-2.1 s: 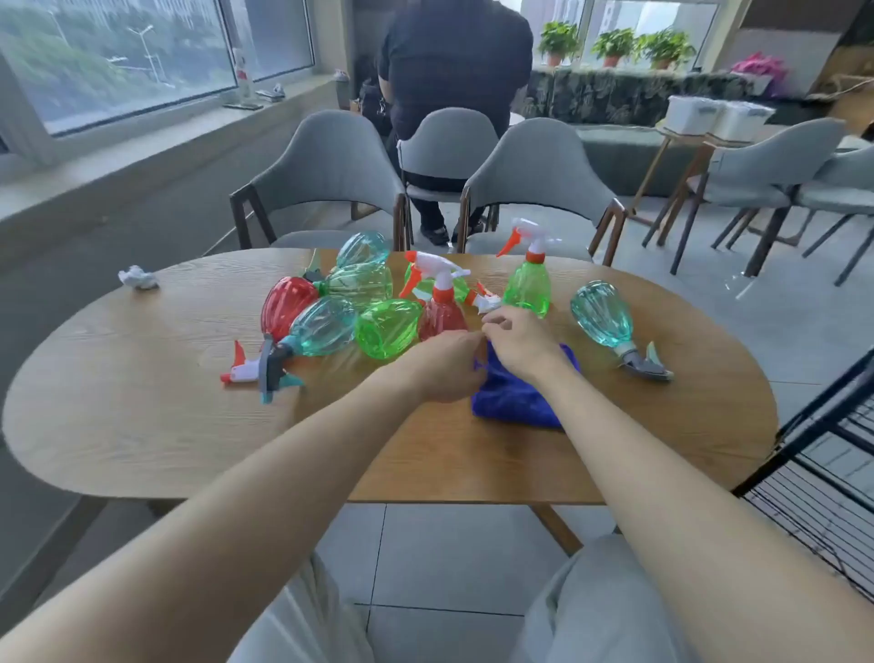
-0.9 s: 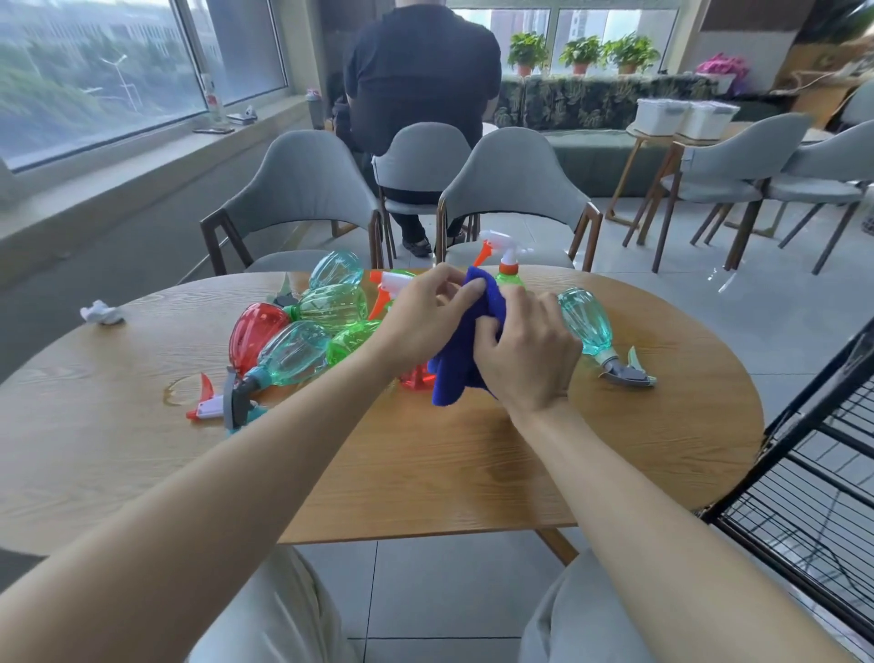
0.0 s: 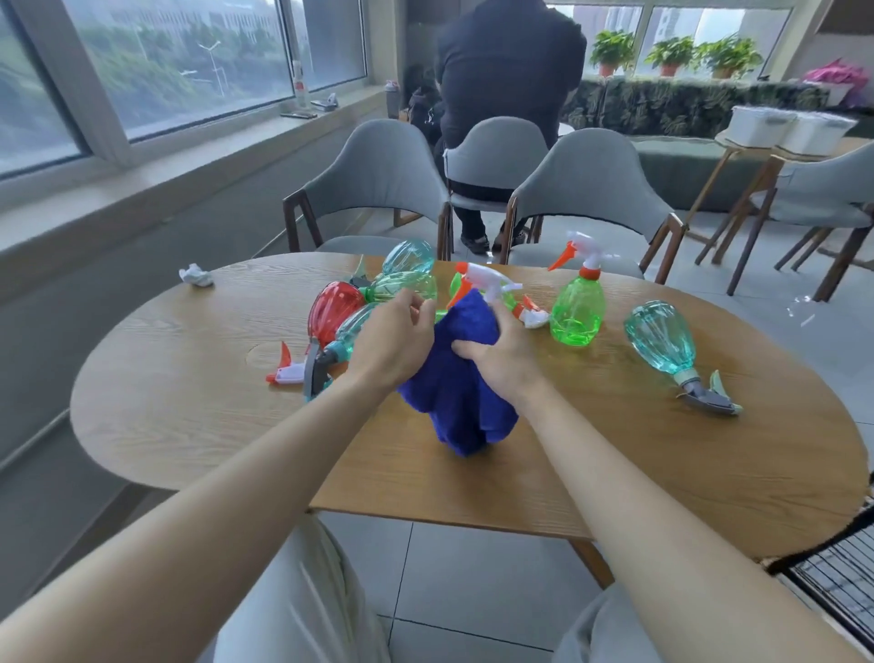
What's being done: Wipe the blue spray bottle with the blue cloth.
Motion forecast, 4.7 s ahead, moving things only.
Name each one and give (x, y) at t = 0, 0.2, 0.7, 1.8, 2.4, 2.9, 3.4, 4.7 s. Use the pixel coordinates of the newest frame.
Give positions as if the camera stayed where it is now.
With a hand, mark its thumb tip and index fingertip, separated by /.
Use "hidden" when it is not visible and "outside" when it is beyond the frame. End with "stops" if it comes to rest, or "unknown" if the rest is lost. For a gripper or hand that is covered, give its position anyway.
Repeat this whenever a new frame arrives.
blue cloth: (459, 383) (451, 396) (457, 387) (423, 358) (424, 355) (440, 379) (435, 378) (457, 353)
blue spray bottle with grey head: (344, 339) (344, 339) (344, 339) (357, 333) (408, 375) (419, 378) (416, 381) (430, 386)
left hand: (431, 297)/(427, 313) (427, 334)/(431, 319) (427, 335)/(432, 313) (338, 282)/(340, 290) (408, 286)/(391, 293) (419, 281)/(403, 297) (417, 287)/(405, 303) (425, 287)/(431, 318)
right hand: (455, 345)/(464, 315) (453, 358)/(449, 338) (459, 348)/(461, 331) (445, 311)/(452, 300) (417, 325)/(396, 334) (432, 327)/(438, 335) (420, 333)/(429, 343) (454, 302)/(443, 307)

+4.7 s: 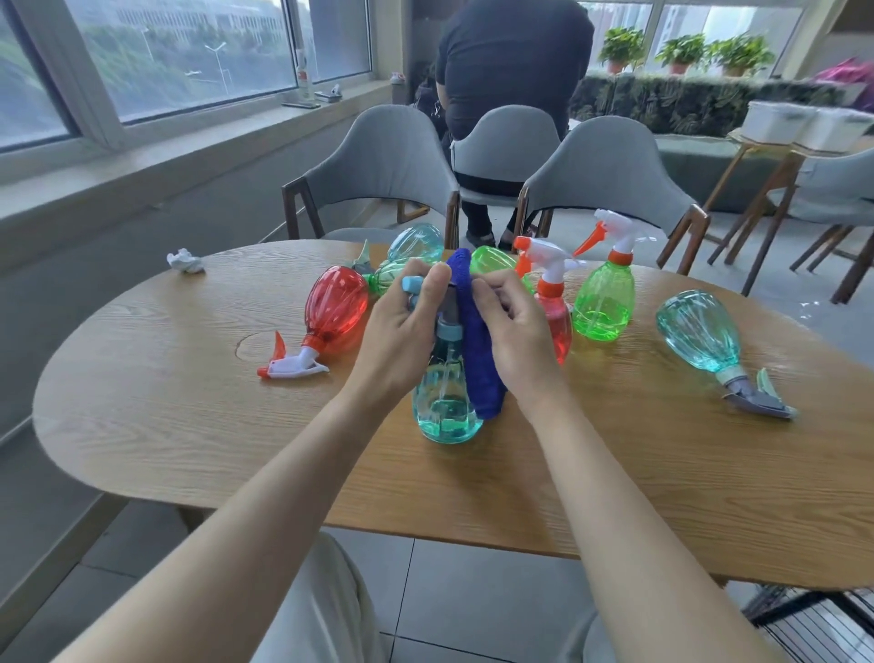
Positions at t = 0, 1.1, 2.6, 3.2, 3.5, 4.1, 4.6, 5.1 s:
blue cloth: (477, 342) (498, 349) (489, 347) (489, 338) (486, 354) (466, 371) (466, 366) (490, 374)
left hand: (443, 260)/(448, 299) (470, 268)/(463, 307) (458, 259)/(470, 282) (460, 287)/(477, 277) (454, 276)/(472, 287) (446, 271)/(463, 279) (440, 275)/(462, 279) (429, 275)/(447, 270)
right hand: (474, 283)/(461, 288) (505, 301)/(486, 294) (475, 283)/(465, 262) (482, 268)/(462, 255) (483, 290)/(481, 281) (469, 306)/(465, 305) (471, 293)/(469, 288) (508, 289)/(500, 291)

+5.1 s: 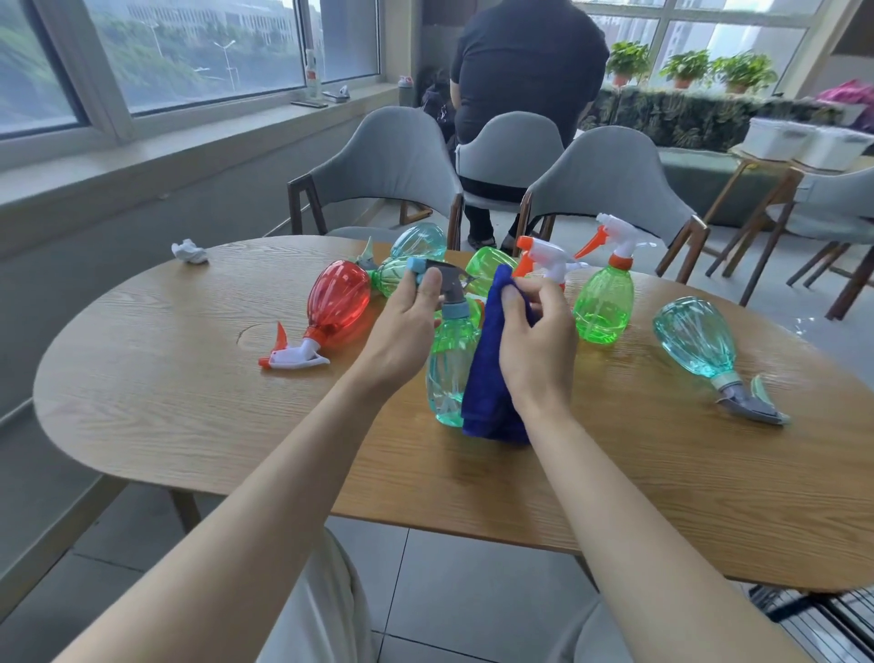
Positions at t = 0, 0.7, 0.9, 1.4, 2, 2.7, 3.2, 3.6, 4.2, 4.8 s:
blue cloth: (490, 369) (516, 392) (514, 375) (517, 393) (562, 346) (540, 362) (549, 368) (546, 395) (542, 366) (538, 363)
blue spray bottle with grey head: (451, 358) (477, 373) (477, 372) (483, 370) (516, 382) (512, 370) (514, 381) (516, 363) (513, 367) (512, 369)
left hand: (434, 269)/(452, 266) (500, 297)/(524, 278) (505, 288)/(510, 272) (529, 299)/(516, 273) (540, 301)/(556, 292) (527, 286)/(540, 298) (538, 292)/(562, 276) (526, 292)/(536, 265) (526, 298)/(505, 247) (525, 301)/(533, 263)
right hand: (511, 286)/(503, 288) (520, 306)/(504, 302) (533, 298)/(518, 290) (526, 292)/(507, 294) (561, 268)/(557, 258) (553, 273)/(558, 255) (581, 279)/(572, 278) (566, 313)/(554, 309) (547, 273)/(530, 264) (541, 294)/(522, 282)

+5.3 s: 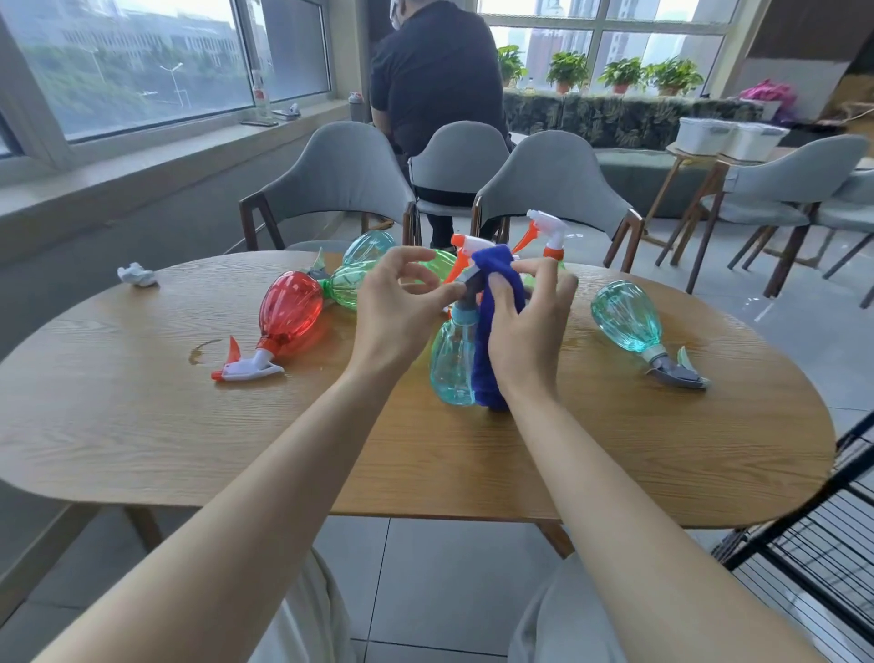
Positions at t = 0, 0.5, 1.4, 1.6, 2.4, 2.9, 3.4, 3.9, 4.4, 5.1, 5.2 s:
blue cloth: (488, 328) (487, 364) (423, 380) (427, 383) (418, 377) (422, 381) (407, 389) (401, 384) (415, 380) (394, 371) (409, 380)
blue spray bottle with grey head: (456, 349) (453, 347) (399, 321) (400, 329) (383, 329) (380, 338) (381, 337) (368, 333) (378, 333) (367, 328) (369, 330)
left hand: (461, 280)/(433, 254) (455, 276)/(458, 280) (403, 280)/(394, 300) (401, 281)/(390, 287) (374, 284)/(363, 287) (363, 291)/(357, 297) (370, 297)/(366, 303) (356, 293)/(360, 290) (367, 302)/(370, 295) (336, 280)/(344, 281) (335, 281)/(343, 281)
right hand: (495, 273)/(506, 271) (503, 313)/(490, 310) (418, 348)/(427, 334) (426, 340)/(438, 337) (425, 326)/(425, 312) (427, 317)/(419, 314) (438, 323)/(436, 337) (416, 303)/(405, 314) (424, 299)/(408, 312) (407, 321)/(402, 309) (424, 317)/(417, 310)

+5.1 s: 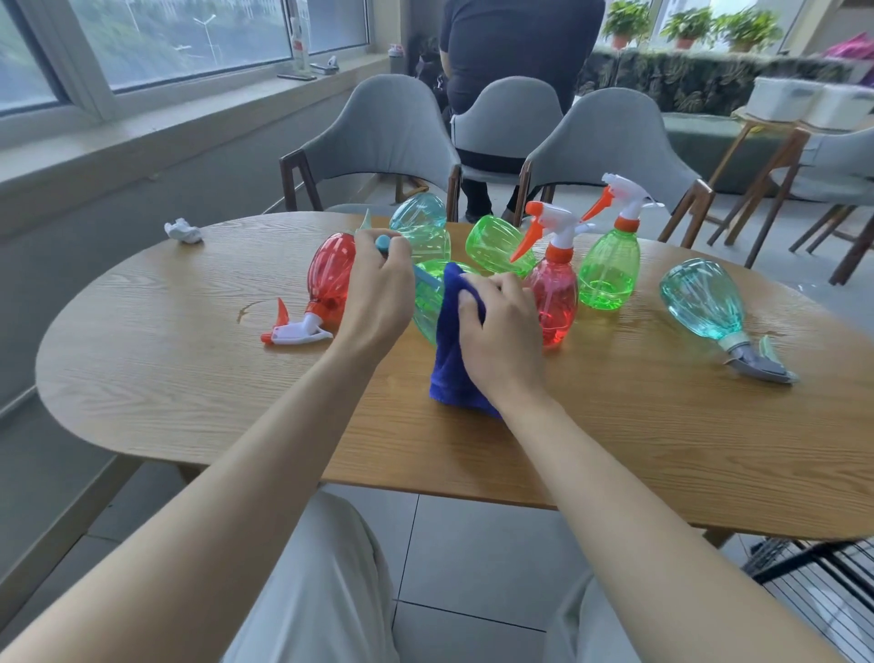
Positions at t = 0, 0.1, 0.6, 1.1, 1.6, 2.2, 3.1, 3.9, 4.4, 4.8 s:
blue cloth: (452, 344) (466, 355) (462, 356) (456, 362) (464, 363) (457, 361) (456, 365) (468, 368) (467, 373) (478, 374)
blue spray bottle with grey head: (427, 297) (430, 299) (430, 302) (428, 303) (438, 305) (433, 301) (432, 304) (438, 309) (440, 311) (442, 318)
left hand: (398, 243)/(405, 245) (397, 244)/(404, 245) (412, 246)/(410, 246) (414, 252)/(409, 247) (426, 254)/(424, 251) (429, 255)/(429, 254) (416, 282)/(432, 275) (446, 266)/(415, 248) (449, 267)/(429, 277) (449, 274)/(433, 272)
right hand: (470, 292)/(463, 278) (487, 288)/(477, 280) (480, 277)/(464, 291) (467, 272)/(451, 283) (478, 274)/(460, 289) (453, 277)/(445, 277) (469, 277)/(460, 315) (485, 277)/(475, 318) (490, 286)/(481, 320) (496, 288)/(485, 334)

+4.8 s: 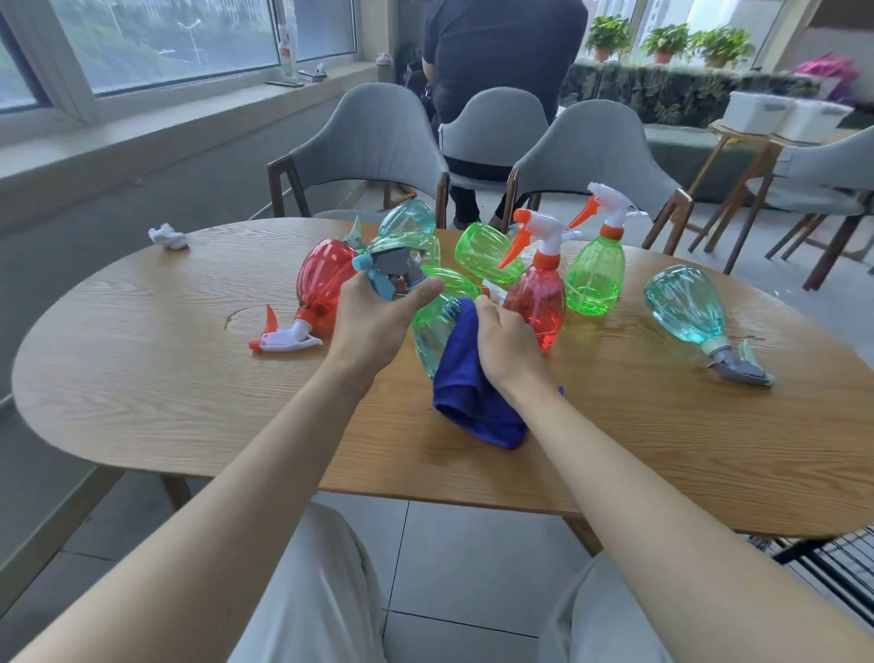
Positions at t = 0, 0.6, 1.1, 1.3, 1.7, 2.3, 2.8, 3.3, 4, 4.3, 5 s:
blue cloth: (468, 380) (458, 381) (476, 392) (457, 385) (467, 386) (455, 375) (462, 378) (469, 376) (473, 381) (469, 388) (452, 390)
blue spray bottle with grey head: (433, 324) (424, 322) (431, 336) (425, 327) (432, 331) (409, 309) (423, 313) (426, 311) (440, 297) (432, 290) (411, 297)
left hand: (439, 281)/(424, 279) (426, 276)/(410, 278) (433, 292)/(420, 279) (441, 296)/(432, 283) (442, 283)/(425, 274) (393, 266)/(368, 269) (411, 261)/(389, 264) (403, 254)/(381, 269) (429, 264)/(414, 265) (418, 259)/(411, 277) (381, 249)/(363, 289)
right hand: (486, 294)/(475, 339) (474, 297)/(459, 333) (484, 310)/(489, 346) (460, 285)/(444, 315) (479, 302)/(456, 326) (459, 294)/(449, 276) (463, 296)/(456, 278) (490, 293)/(476, 284) (519, 290)/(472, 333) (495, 282)/(458, 315) (479, 289)/(463, 284)

